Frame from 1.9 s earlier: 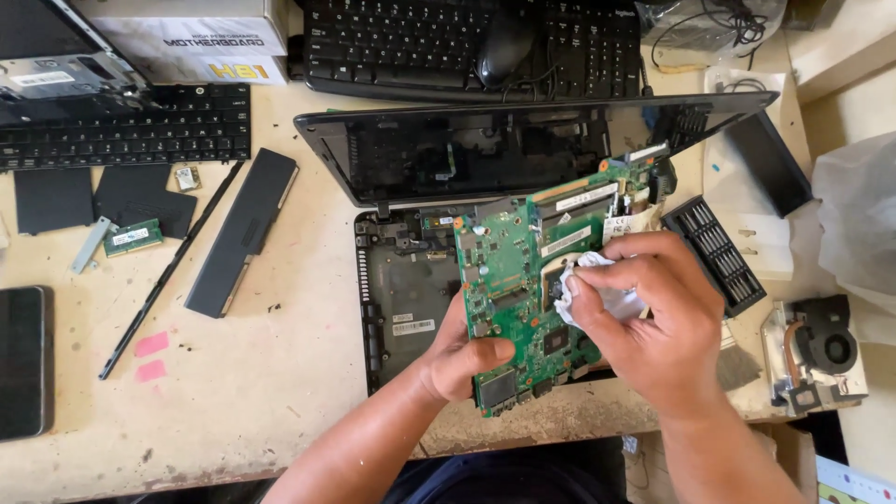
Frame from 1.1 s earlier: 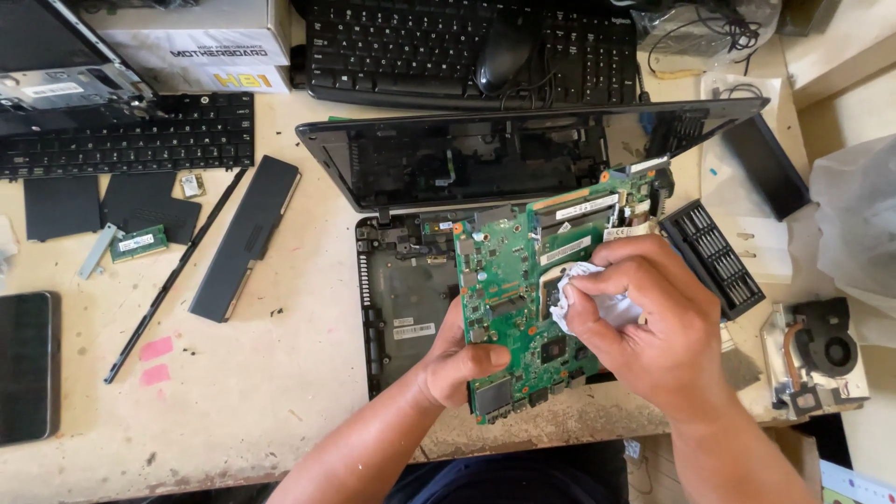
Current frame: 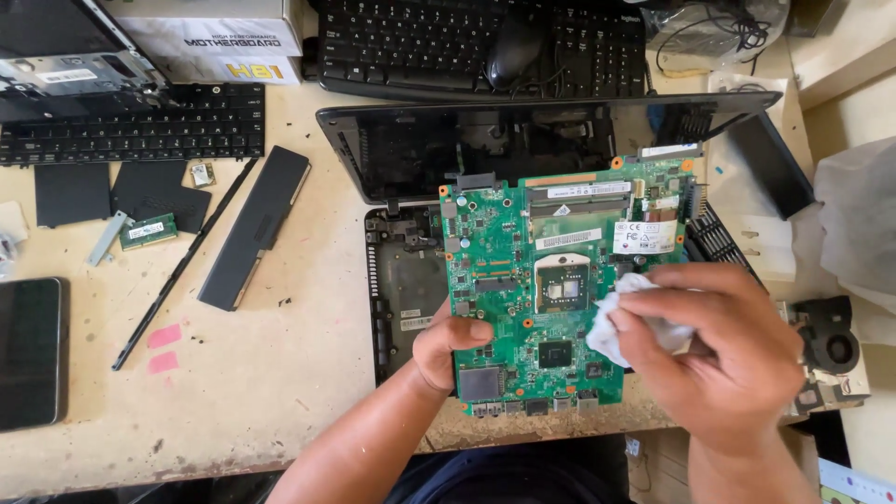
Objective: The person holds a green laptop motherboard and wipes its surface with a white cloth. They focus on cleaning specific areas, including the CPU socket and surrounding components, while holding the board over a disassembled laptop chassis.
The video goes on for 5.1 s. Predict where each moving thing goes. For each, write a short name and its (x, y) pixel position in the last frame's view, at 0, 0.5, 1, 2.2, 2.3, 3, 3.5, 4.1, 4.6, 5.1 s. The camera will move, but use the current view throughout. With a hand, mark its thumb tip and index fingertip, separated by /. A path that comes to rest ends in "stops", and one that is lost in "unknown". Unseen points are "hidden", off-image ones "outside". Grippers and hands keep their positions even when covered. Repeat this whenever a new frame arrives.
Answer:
green laptop motherboard: (563, 284) (558, 282) (557, 282) (567, 279) (565, 276) (561, 275) (560, 274) (547, 282) (544, 268) (545, 268)
white cleaning cloth: (630, 321) (606, 298) (602, 304) (626, 284) (632, 293) (608, 276) (597, 284) (591, 293) (595, 277) (600, 279)
left hand: (485, 323)/(489, 266) (505, 341)/(518, 266) (496, 336)/(495, 266) (507, 328)/(516, 257) (504, 325)/(507, 252) (506, 324)/(516, 257) (509, 323)/(531, 268) (507, 346)/(519, 277) (510, 327)/(507, 272) (507, 306)/(502, 242)
right hand: (620, 307)/(637, 297) (588, 285)/(603, 282) (593, 288)/(592, 281) (618, 287)/(620, 278) (641, 292)/(647, 288) (599, 280)/(603, 276) (584, 283)/(581, 275) (575, 295)/(567, 257) (572, 279)/(568, 259) (575, 275)/(575, 270)

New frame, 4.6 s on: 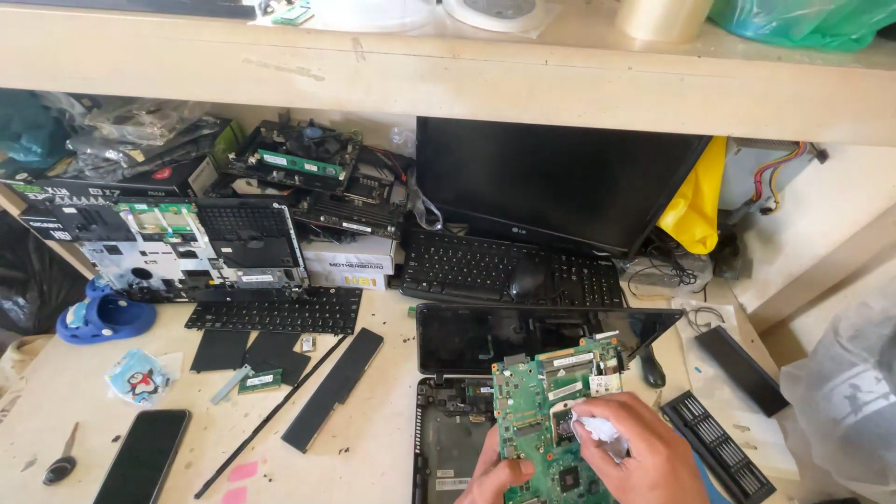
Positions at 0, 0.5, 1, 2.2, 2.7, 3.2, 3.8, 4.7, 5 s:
left hand: (535, 477)/(532, 431) (533, 458)/(527, 409) (531, 478)/(537, 438) (524, 480)/(523, 426) (523, 478)/(529, 427) (524, 482)/(524, 418) (519, 482)/(514, 419) (524, 475)/(526, 416) (521, 468)/(523, 411)
right hand: (579, 432)/(574, 414) (582, 431)/(582, 427) (579, 433)/(582, 431) (574, 429)/(580, 426) (574, 428)/(581, 425) (574, 429)/(581, 428) (577, 427)/(584, 423) (572, 421)/(579, 421) (569, 427)/(576, 427)

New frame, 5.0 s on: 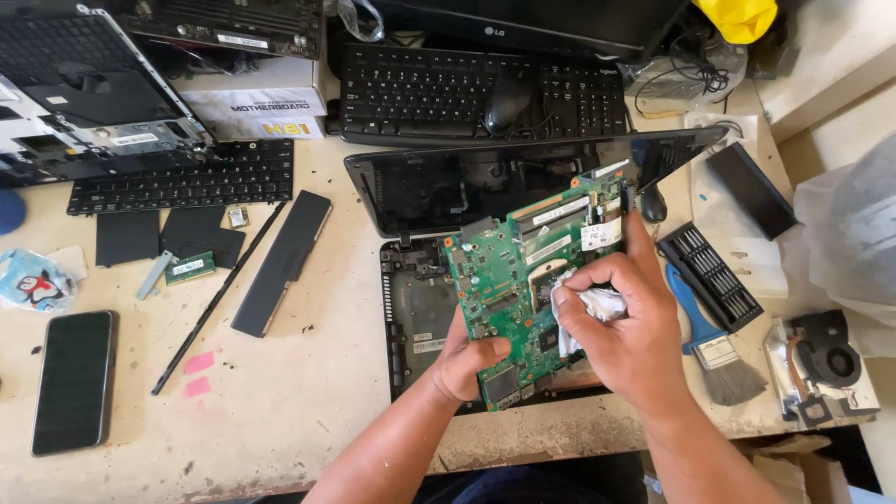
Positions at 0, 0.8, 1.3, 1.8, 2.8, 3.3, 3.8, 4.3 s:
left hand: (506, 337)/(507, 274) (506, 340)/(498, 278) (506, 340)/(506, 279) (503, 342)/(499, 276) (491, 338)/(492, 277) (505, 350)/(502, 289) (508, 356)/(506, 287) (495, 335)/(496, 273)
right hand: (565, 297)/(573, 296) (564, 285)/(576, 294) (565, 294)/(575, 295) (556, 308)/(565, 306) (562, 307)/(564, 297) (568, 300)/(576, 299) (567, 303)/(577, 302) (587, 289)/(594, 283)

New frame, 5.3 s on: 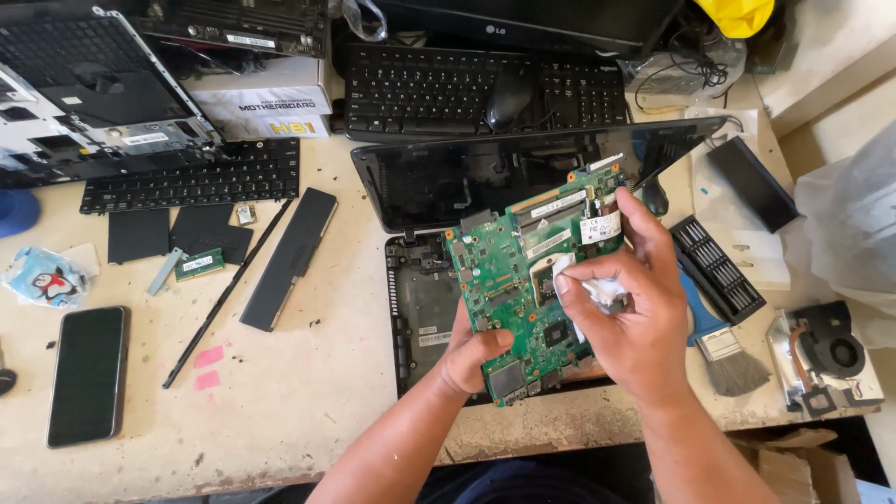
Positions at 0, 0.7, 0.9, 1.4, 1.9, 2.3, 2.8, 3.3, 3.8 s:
green laptop motherboard: (546, 283) (538, 275) (541, 275) (537, 270) (540, 274) (541, 272) (538, 270) (551, 282) (489, 274)
white cleaning cloth: (587, 290) (569, 279) (566, 280) (565, 280) (562, 266) (562, 271) (569, 305) (582, 302) (755, 262)
left hand: (506, 329)/(504, 268) (495, 324)/(486, 270) (505, 324)/(513, 267) (490, 314)/(505, 267) (497, 314)/(514, 265) (493, 313)/(508, 265) (484, 318)/(500, 273) (485, 322)/(502, 267) (432, 324)/(432, 300)
right hand: (565, 282)/(571, 274) (561, 284)/(564, 274) (552, 282)/(554, 274) (564, 279)/(565, 269) (550, 285)/(545, 272) (553, 288)/(547, 278) (575, 307)/(569, 303) (588, 297)/(587, 292) (767, 250)/(772, 247)

